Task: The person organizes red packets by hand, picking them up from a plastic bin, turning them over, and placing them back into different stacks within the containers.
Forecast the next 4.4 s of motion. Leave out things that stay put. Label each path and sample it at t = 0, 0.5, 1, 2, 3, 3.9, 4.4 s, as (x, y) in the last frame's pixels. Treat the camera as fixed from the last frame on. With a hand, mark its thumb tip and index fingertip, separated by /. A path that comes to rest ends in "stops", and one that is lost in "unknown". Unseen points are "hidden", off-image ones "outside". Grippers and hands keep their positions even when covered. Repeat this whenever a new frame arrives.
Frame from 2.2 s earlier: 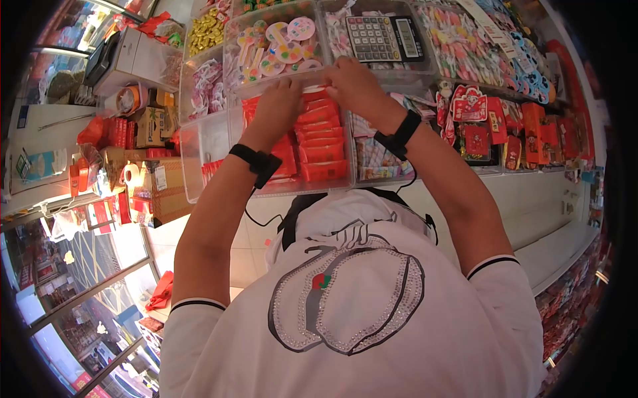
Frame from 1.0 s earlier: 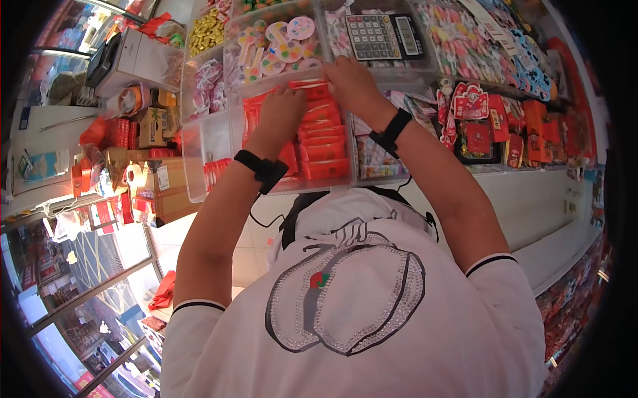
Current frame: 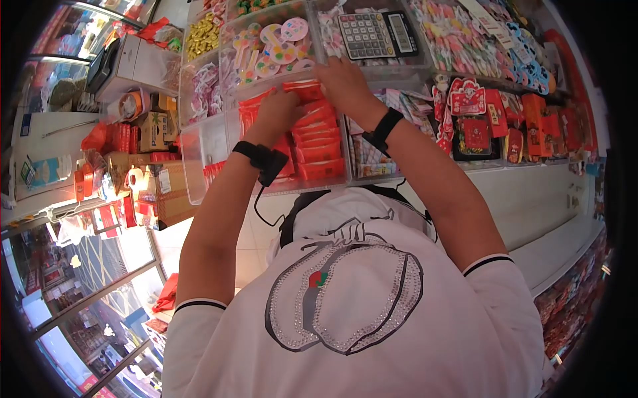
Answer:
left hand: (301, 111)/(294, 107) (301, 112)/(298, 106) (301, 110)/(298, 104) (294, 108)/(296, 103) (302, 109)/(297, 88) (297, 101)/(298, 83) (295, 107)/(291, 86)
right hand: (325, 78)/(319, 73) (325, 78)/(320, 72) (326, 78)/(322, 71) (326, 79)/(322, 75) (327, 87)/(325, 79) (319, 92)/(310, 86) (318, 92)/(307, 86)

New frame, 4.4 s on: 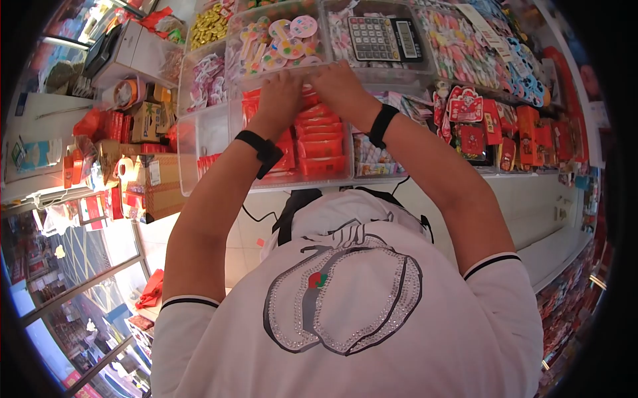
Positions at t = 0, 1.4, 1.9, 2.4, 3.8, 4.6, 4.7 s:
left hand: (300, 102)/(298, 80) (300, 110)/(298, 109) (305, 108)/(303, 106) (307, 99)/(304, 92) (311, 108)/(311, 101) (311, 104)/(312, 94) (310, 105)/(307, 97)
right hand: (325, 88)/(315, 81) (329, 93)/(321, 85) stops

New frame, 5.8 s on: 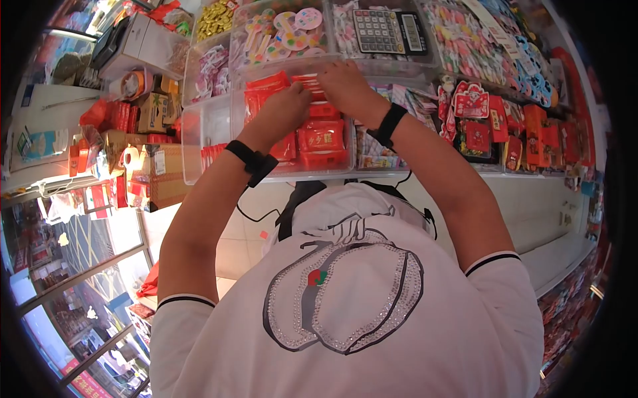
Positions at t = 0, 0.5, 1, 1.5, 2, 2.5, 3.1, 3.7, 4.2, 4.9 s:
left hand: (307, 107)/(304, 101) (307, 102)/(304, 93) (315, 119)/(311, 112) (314, 126)/(313, 119) (307, 111)/(306, 106) (311, 109)/(303, 102) (310, 129)/(306, 123) (309, 122)/(314, 113) (319, 115)/(313, 105) (310, 127)/(312, 102)
right hand: (329, 88)/(325, 84) (328, 97)/(325, 86) (328, 88)/(325, 85) (328, 87)/(324, 83) (328, 92)/(324, 86) (328, 104)/(325, 88) (330, 105)/(323, 85) (329, 96)/(326, 87) (329, 110)/(325, 92) (331, 104)/(328, 98)

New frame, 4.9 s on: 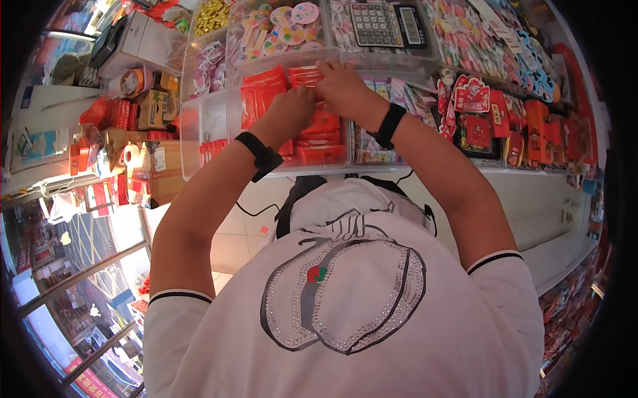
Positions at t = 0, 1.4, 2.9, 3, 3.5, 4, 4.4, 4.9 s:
stack of red packets: (320, 113) (314, 106) (317, 104) (314, 103) (296, 108) (268, 135) stops
left hand: (307, 121)/(309, 97) (312, 155)/(310, 145) (305, 125)/(301, 106) (298, 118)/(289, 106) (225, 134)/(222, 133) (227, 139)/(226, 136) stops
right hand: (328, 98)/(325, 93) (330, 103)/(327, 90) (329, 99)/(324, 91) (329, 101)/(324, 91) (318, 98)/(312, 83) (286, 121)/(260, 101) (281, 115)/(260, 105) (291, 105)/(288, 98)

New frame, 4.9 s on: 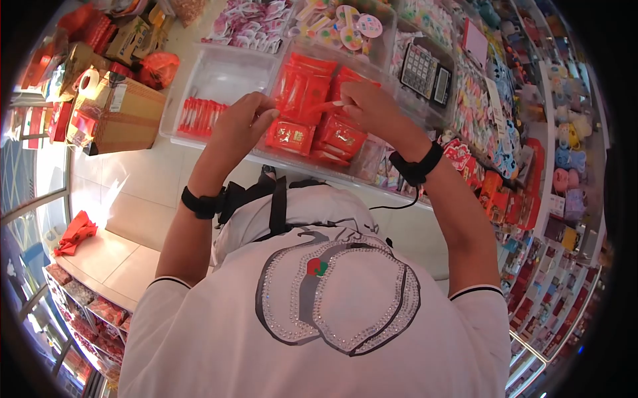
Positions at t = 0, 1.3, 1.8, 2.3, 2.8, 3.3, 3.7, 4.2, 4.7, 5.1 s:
stack of red packets: (341, 126) (346, 108) (346, 108) (347, 107) (348, 106) (351, 108) (355, 108) (356, 142) stops
red packet: (322, 107) (332, 140) (331, 141) (332, 136) hidden hidden hidden hidden hidden hidden
red packet: (312, 94) (312, 94) (312, 94) (312, 94) (312, 94) (312, 94) (312, 94) (312, 94) (312, 94) (315, 110)
left hand: (275, 113)/(269, 107) (292, 117)/(286, 109) (292, 117)/(287, 109) (292, 117)/(286, 109) (293, 116)/(288, 108) (293, 116)/(288, 109) (294, 118)/(288, 112) (292, 118)/(287, 110) (287, 122)/(283, 114) (287, 125)/(284, 117)
right hand: (349, 110)/(352, 104) (347, 143)/(350, 119) (346, 146)/(346, 120) (351, 142)/(350, 122) (348, 141)/(348, 122) (352, 138)/(350, 118) (352, 135)/(353, 113) (345, 121)/(343, 103) (323, 108)/(310, 85) (320, 99)/(312, 84)

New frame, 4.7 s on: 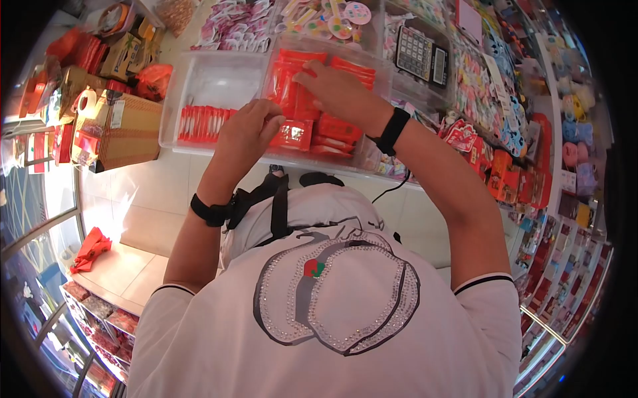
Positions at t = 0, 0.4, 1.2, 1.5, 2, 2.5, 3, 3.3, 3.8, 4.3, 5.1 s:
red packet: (306, 101) (308, 103) (321, 112) (328, 126) (332, 130) hidden hidden hidden hidden hidden hidden
red packet: hidden hidden (300, 94) (300, 94) (300, 94) (300, 94) (291, 105) (296, 105) (332, 112) (332, 129) (339, 136)
left hand: (280, 119)/(275, 111) (281, 122)/(277, 114) (304, 123)/(302, 110) (318, 127)/(315, 113) (297, 134)/(294, 123) (291, 129)/(291, 122) (292, 131)/(291, 125) (295, 132)/(293, 128) (296, 132)/(295, 126) (296, 125)/(294, 119) (278, 110)/(280, 107)
right hand: (318, 101)/(301, 79) (314, 92)/(303, 78) (340, 117)/(340, 108) (342, 126)/(342, 117) (351, 133)/(351, 126) (325, 106)/(314, 85) (303, 93)/(285, 83) (305, 91)/(295, 86) (349, 112)/(352, 105) (350, 139)/(349, 134) (323, 97)/(326, 89)

